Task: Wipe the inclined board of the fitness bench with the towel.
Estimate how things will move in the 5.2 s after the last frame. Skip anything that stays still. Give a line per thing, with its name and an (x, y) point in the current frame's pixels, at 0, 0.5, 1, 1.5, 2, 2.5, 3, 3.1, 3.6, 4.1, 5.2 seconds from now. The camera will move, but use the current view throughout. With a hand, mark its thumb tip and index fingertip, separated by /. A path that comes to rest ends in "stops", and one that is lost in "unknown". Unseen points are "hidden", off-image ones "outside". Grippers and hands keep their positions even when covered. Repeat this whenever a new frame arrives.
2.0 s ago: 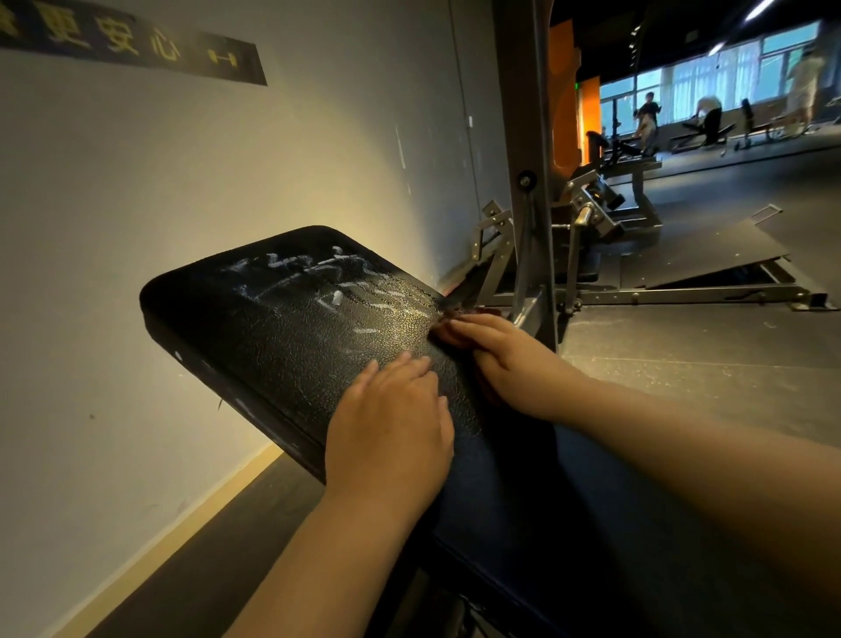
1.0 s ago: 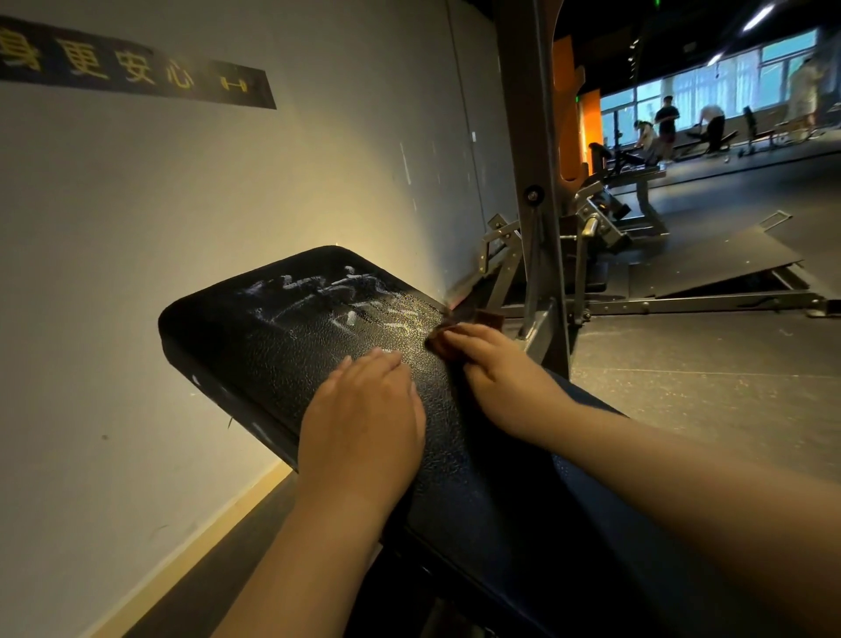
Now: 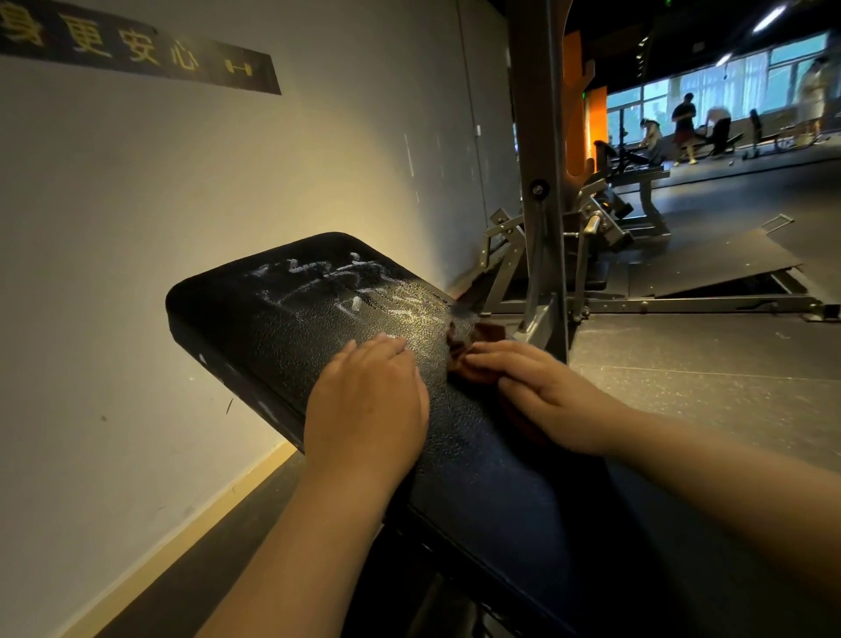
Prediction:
small dark reddish-brown towel: (469, 357) (435, 358) (430, 334) (429, 346) (454, 370) (457, 383) (469, 379) (465, 372) (397, 330) (386, 333) (444, 381)
left hand: (415, 365)/(413, 346) (391, 382)/(401, 346) (389, 386)/(398, 351) (389, 373)/(395, 344) (388, 367)/(407, 332) (391, 377)/(401, 339) (505, 394)/(484, 357) (507, 417)/(473, 358) (382, 357)/(373, 303) (376, 356)/(371, 323) (424, 389)/(417, 348)
right hand: (503, 383)/(466, 357) (443, 412)/(408, 372) (433, 380)/(405, 340) (426, 401)/(391, 367) (474, 423)/(433, 388) (475, 432)/(438, 392) (487, 373)/(440, 384) (493, 373)/(457, 350) (487, 402)/(492, 352) (506, 409)/(491, 373) (498, 414)/(488, 374)

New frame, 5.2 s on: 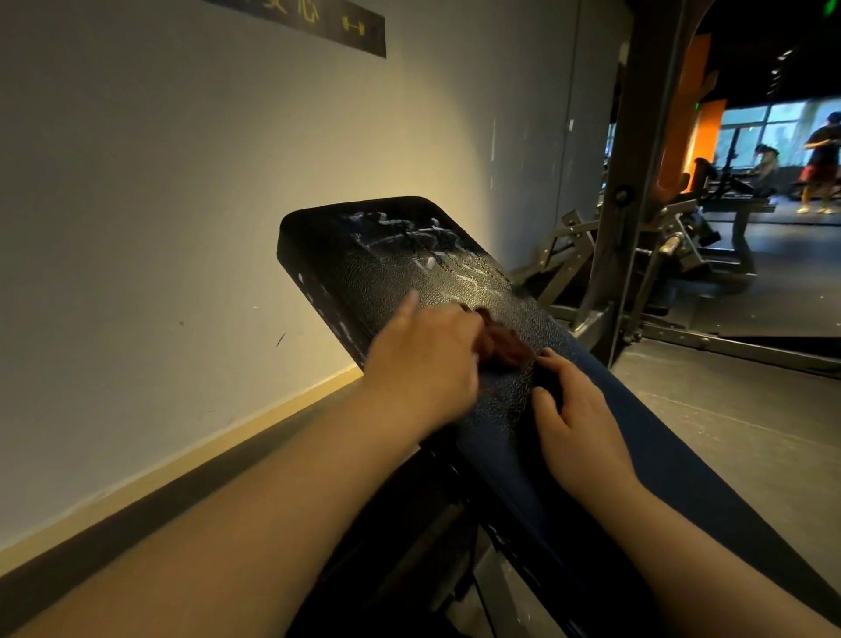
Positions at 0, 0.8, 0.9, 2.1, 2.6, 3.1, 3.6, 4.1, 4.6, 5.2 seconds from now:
small dark reddish-brown towel: (497, 342) (480, 302) (523, 344) (519, 343) (528, 341) (529, 344) (524, 344) (526, 344) (509, 330) (527, 343)
left hand: (478, 344)/(479, 310) (474, 331)/(473, 306) (514, 370)/(517, 342) (505, 353)/(508, 321) (516, 361)/(516, 331) (517, 370)/(519, 337) (511, 363)/(517, 321) (505, 357)/(512, 322) (489, 328)/(488, 301) (517, 355)/(525, 322)
right hand: (537, 384)/(535, 349) (540, 386)/(535, 350) (540, 387)/(529, 352) (539, 387)/(531, 353) (541, 385)/(531, 353) (542, 386)/(529, 353) (539, 376)/(536, 342) (545, 376)/(542, 343) (543, 377)/(543, 343) (520, 356)/(520, 329)

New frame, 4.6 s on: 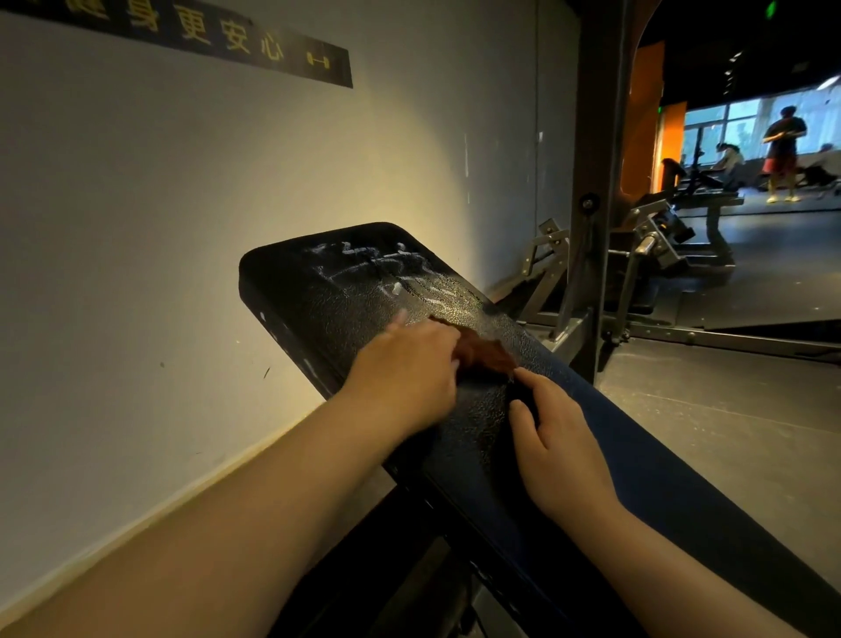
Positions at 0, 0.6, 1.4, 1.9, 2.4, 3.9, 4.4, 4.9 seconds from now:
small dark reddish-brown towel: (477, 351) (495, 363) (481, 343) (527, 326) (487, 303) (422, 323) (411, 314) (421, 325)
left hand: (456, 351)/(454, 323) (484, 378)/(492, 342) (428, 338)/(424, 315) (431, 338)/(431, 313) (430, 336)/(429, 311) (411, 333)/(416, 301) (400, 317)/(403, 289) (403, 324)/(402, 295)
right hand: (515, 397)/(513, 361) (487, 379)/(489, 349) (497, 369)/(483, 349) (534, 340)/(524, 325) (495, 316)/(489, 293) (440, 370)/(409, 334) (441, 358)/(403, 324) (456, 356)/(419, 323)

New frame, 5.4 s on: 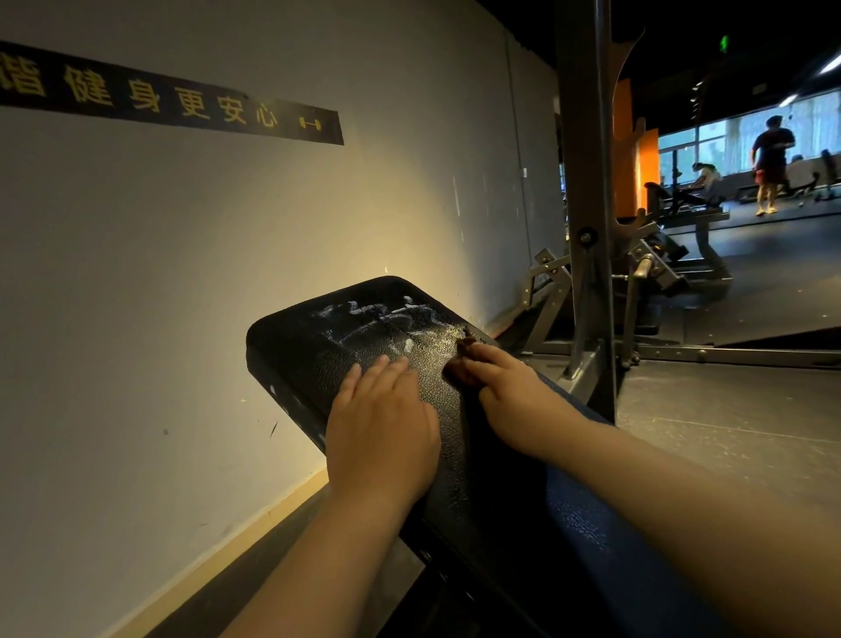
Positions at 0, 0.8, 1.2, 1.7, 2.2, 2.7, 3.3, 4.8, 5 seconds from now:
small dark reddish-brown towel: (463, 362) (465, 382) (466, 389) (480, 386) (489, 382) (490, 366) (472, 383) (456, 364) (462, 348)
left hand: (423, 387)/(416, 354) (439, 392)/(452, 371) (447, 393)/(455, 358) (449, 392)/(453, 354) (445, 396)/(449, 361) (446, 397)/(448, 360) (444, 393)/(447, 358) (439, 393)/(438, 363) (439, 392)/(439, 365)
right hand: (483, 384)/(456, 352) (493, 415)/(463, 374) (500, 432)/(463, 394) (514, 422)/(481, 386) (524, 407)/(493, 376) (511, 389)/(488, 360) (501, 411)/(469, 377) (489, 396)/(455, 368) (484, 369)/(459, 343)

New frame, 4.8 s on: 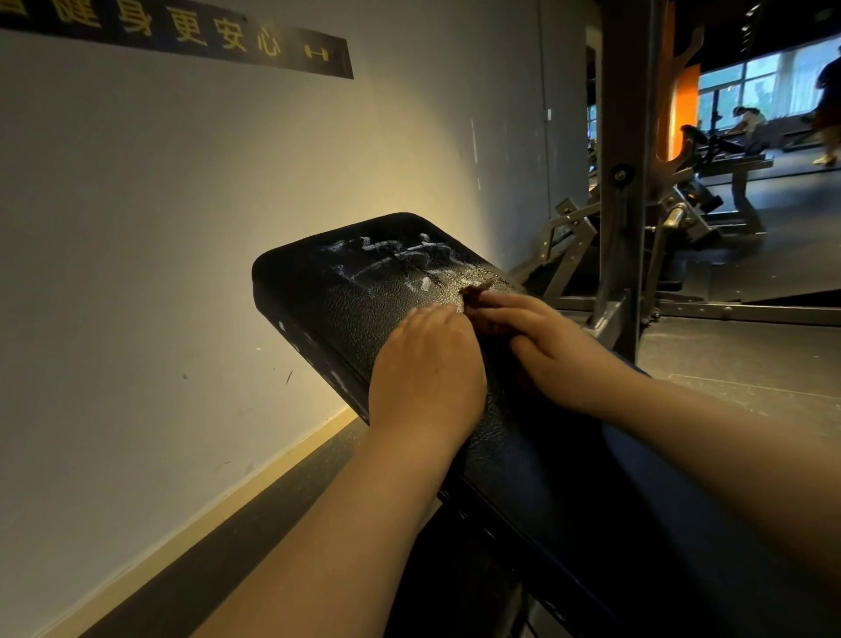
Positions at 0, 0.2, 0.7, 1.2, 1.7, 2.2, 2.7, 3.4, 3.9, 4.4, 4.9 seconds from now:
small dark reddish-brown towel: (477, 304) (484, 289) (475, 285) (472, 289) (469, 295) (456, 291) (476, 297) (488, 283) (514, 295) (507, 326) (485, 323)
left hand: (460, 332)/(458, 302) (459, 332)/(459, 304) (458, 329)/(457, 302) (458, 331)/(457, 305) (460, 331)/(457, 306) (454, 330)/(455, 307) (460, 330)/(457, 302) (459, 335)/(452, 297) (462, 333)/(454, 300) (464, 335)/(454, 309) (520, 361)/(500, 313)
right hand: (512, 338)/(476, 309) (507, 311)/(480, 284) (499, 308)/(473, 281) (501, 315)/(469, 285) (492, 327)/(464, 294) (478, 334)/(447, 301) (510, 324)/(479, 295) (511, 306)/(488, 279) (533, 314)/(515, 291) (528, 356)/(505, 316) (491, 324)/(460, 323)

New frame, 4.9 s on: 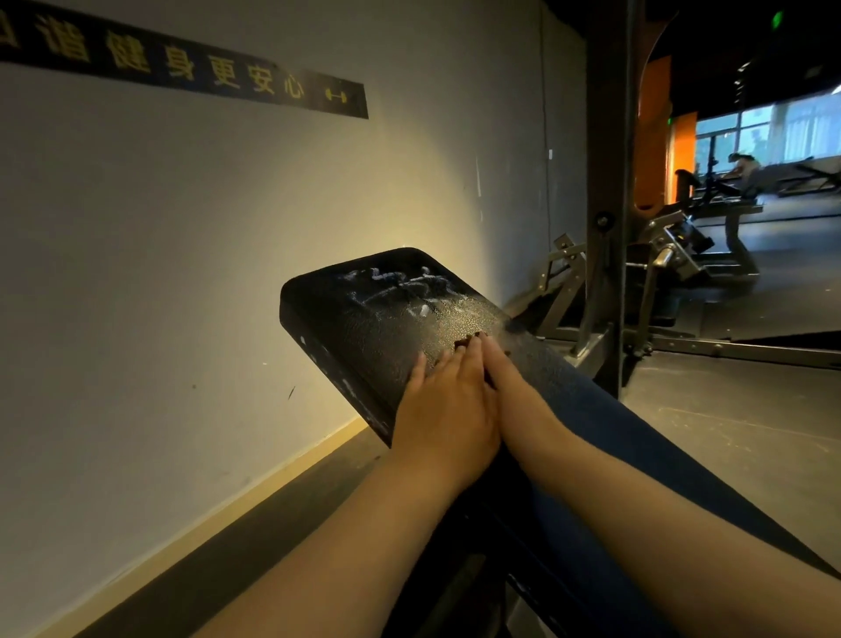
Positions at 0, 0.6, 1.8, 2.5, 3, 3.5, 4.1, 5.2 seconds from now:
small dark reddish-brown towel: (469, 343) (418, 318) (437, 332) (403, 306) (410, 309) (440, 335) (407, 311) (436, 314)
left hand: (495, 374)/(483, 336) (411, 337)/(394, 312) (421, 327)/(415, 308) (405, 325)/(388, 311) (400, 329)/(396, 300) (437, 341)/(427, 325) (389, 310)/(381, 295) (425, 331)/(419, 312)
right hand: (473, 344)/(449, 343) (483, 372)/(485, 337) (474, 358)/(471, 329) (476, 358)/(472, 331) (475, 359)/(472, 331) (445, 354)/(444, 351) (442, 346)/(449, 318) (441, 347)/(442, 324)

